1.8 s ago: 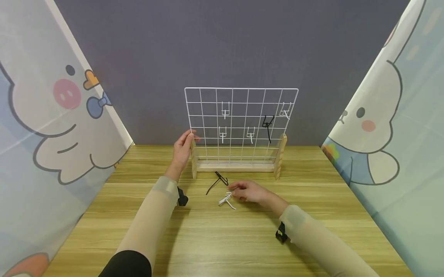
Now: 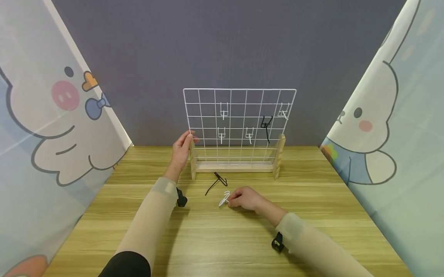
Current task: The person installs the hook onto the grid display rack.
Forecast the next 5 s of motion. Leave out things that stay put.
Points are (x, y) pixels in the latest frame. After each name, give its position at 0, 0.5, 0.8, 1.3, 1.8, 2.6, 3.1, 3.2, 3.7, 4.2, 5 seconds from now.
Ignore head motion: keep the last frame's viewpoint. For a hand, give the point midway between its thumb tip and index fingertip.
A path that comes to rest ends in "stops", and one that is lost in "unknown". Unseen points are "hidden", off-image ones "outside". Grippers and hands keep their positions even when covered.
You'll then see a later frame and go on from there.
small white wire hook: (225, 199) (228, 196) (231, 191) (235, 182) (243, 168) (241, 160) (236, 157) (235, 157) (235, 154) stops
right hand: (228, 208) (229, 203) (231, 201) (236, 190) (244, 174) (241, 165) (236, 162) (236, 162) (235, 159) stops

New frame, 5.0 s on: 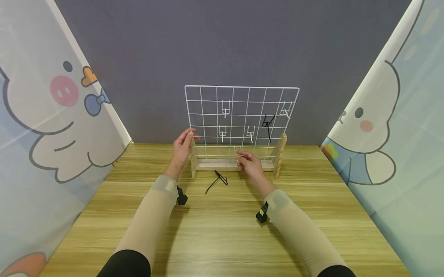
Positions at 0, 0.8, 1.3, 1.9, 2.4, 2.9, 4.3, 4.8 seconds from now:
long black wire hook: (218, 178) (218, 178) (218, 178) (218, 178) (218, 178) (218, 178) (223, 190) (224, 191)
right hand: (237, 156) (242, 161) (240, 176) (236, 184) (231, 180) (226, 180) (224, 183) (226, 184)

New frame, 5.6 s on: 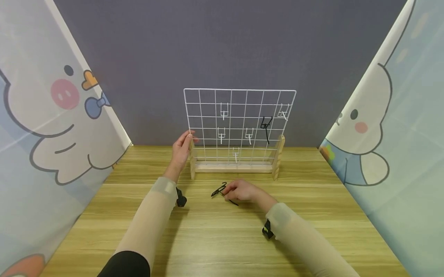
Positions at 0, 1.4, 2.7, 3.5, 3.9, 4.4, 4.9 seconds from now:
long black wire hook: (223, 193) (225, 189) (226, 175) (210, 155) (210, 142) (209, 130) (209, 127)
right hand: (223, 199) (225, 196) (224, 178) (207, 156) (205, 144) (204, 132) (204, 127)

